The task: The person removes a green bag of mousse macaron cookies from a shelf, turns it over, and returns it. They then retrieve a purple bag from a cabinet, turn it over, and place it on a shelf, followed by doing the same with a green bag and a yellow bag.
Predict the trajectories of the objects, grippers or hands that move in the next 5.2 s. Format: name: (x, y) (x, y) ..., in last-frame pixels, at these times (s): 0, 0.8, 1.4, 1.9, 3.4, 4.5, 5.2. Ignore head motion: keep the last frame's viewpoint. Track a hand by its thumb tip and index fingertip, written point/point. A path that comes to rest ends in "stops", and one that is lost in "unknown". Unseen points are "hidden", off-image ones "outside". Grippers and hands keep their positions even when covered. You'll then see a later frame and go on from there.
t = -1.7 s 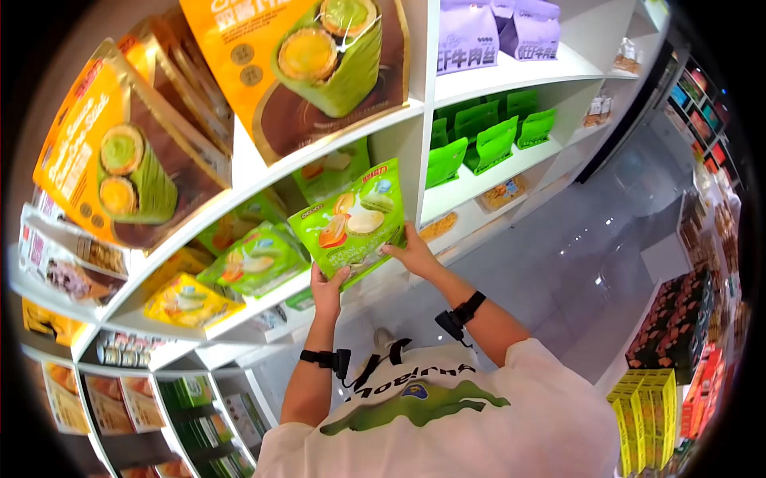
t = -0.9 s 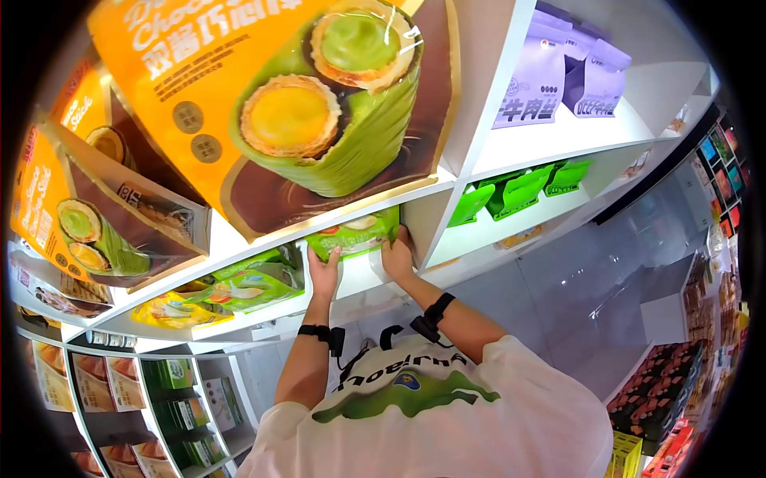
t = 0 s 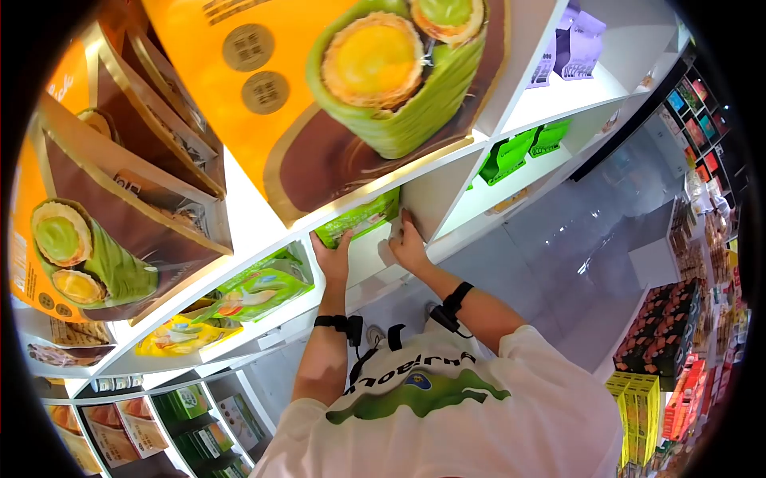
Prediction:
green macaron cookie bag: (357, 216) (380, 197) stops
left hand: (350, 232)/(318, 220) (410, 357)/(404, 351) (432, 391)/(428, 387) (439, 413)/(435, 410) outside (588, 410)/(585, 409) (596, 398)/(599, 392)
right hand: (392, 235)/(403, 207) (507, 378)/(505, 380) (479, 468)/(474, 466) outside outside (537, 466)/(535, 464) (549, 448)/(549, 446)

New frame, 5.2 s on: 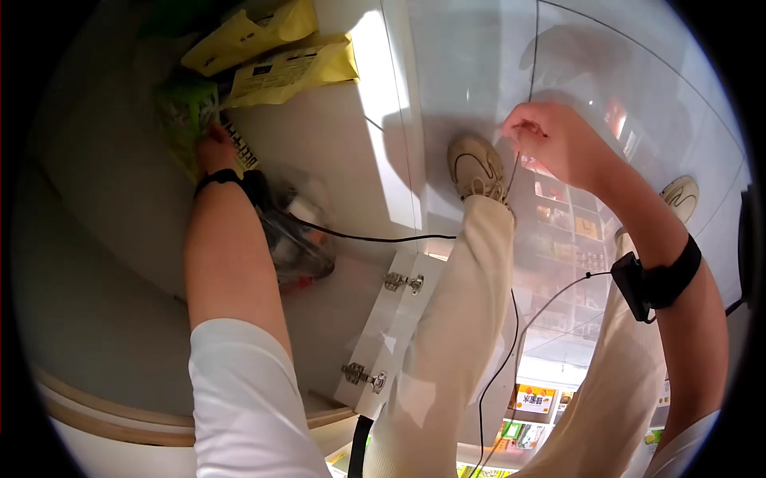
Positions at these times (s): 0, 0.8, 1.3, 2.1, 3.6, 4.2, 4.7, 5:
green macaron cookie bag: (189, 119) (300, 235) (705, 391) hidden hidden hidden hidden hidden
left hand: (222, 126)/(215, 140) (308, 214)/(283, 222) (628, 368)/(622, 357) unknown
right hand: (522, 136)/(513, 131) (678, 258)/(662, 249) (725, 314)/(724, 283) unknown

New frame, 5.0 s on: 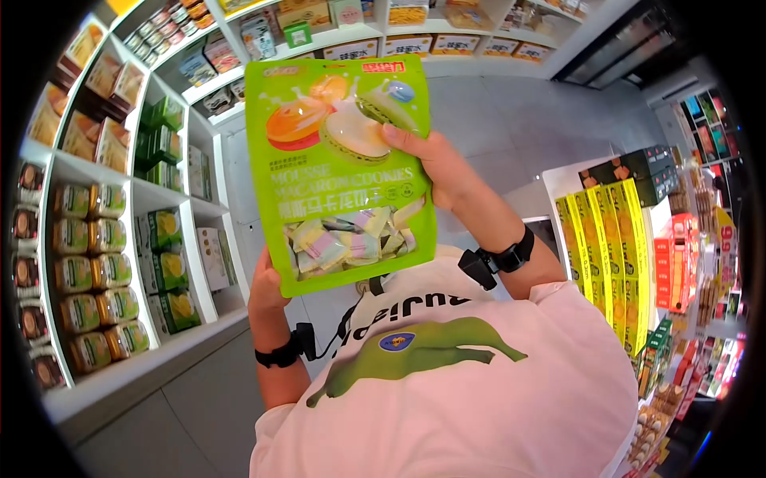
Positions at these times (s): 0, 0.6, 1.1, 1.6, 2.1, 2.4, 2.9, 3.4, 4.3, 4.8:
green macaron cookie bag: (341, 174) (394, 57) (419, 14) outside outside outside outside outside outside outside
left hand: (257, 267)/(293, 223) (322, 100)/(349, 93) (367, 41)/(382, 46) (347, 5)/(365, 9) outside outside outside outside outside (332, 0)/(344, 9)
right hand: (389, 126)/(371, 123) (449, 48)/(429, 41) (465, 15)/(449, 13) outside outside outside outside outside outside outside

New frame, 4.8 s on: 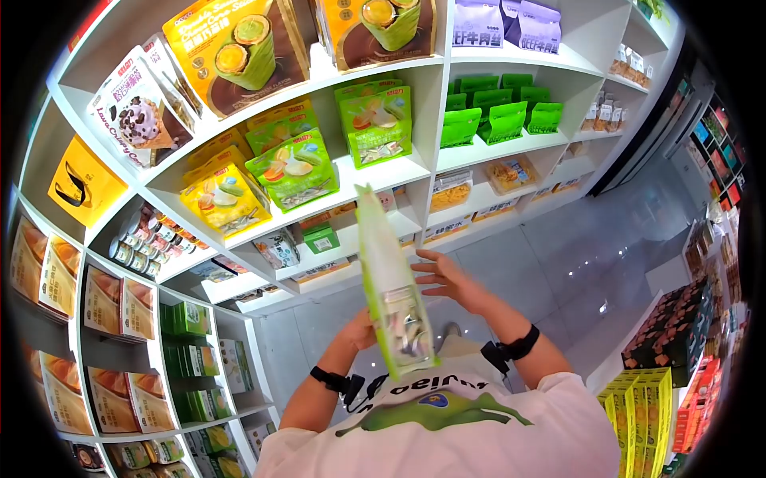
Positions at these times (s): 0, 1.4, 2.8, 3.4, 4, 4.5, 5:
green macaron cookie bag: (395, 287) (378, 138) stops
left hand: (387, 306)/(402, 300) (382, 158)/(358, 150) (380, 213)/(362, 197) (425, 320)/(420, 314) (428, 374)/(432, 365) (447, 416)/(445, 413) (437, 435)/(435, 433)
right hand: (439, 258)/(421, 252) (408, 142)/(412, 128) (461, 215)/(457, 213) (524, 309)/(519, 309) (547, 309)/(541, 311) (539, 321)/(532, 323) (518, 334)/(512, 335)

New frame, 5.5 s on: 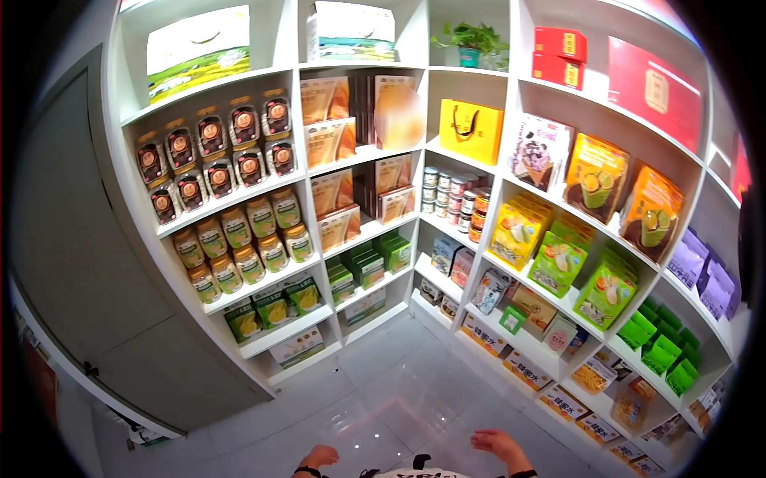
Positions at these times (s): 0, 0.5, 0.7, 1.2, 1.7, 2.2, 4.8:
left hand: (336, 448)/(339, 451) (315, 429)/(316, 430) (311, 422)/(311, 423) (315, 386)/(313, 389) (323, 341)/(319, 349) (327, 340)/(324, 343) unknown
right hand: (481, 433)/(477, 432) (458, 399)/(456, 398) (453, 374)/(450, 374) (440, 337)/(438, 337) (462, 422)/(463, 424) (405, 446)/(406, 445) unknown

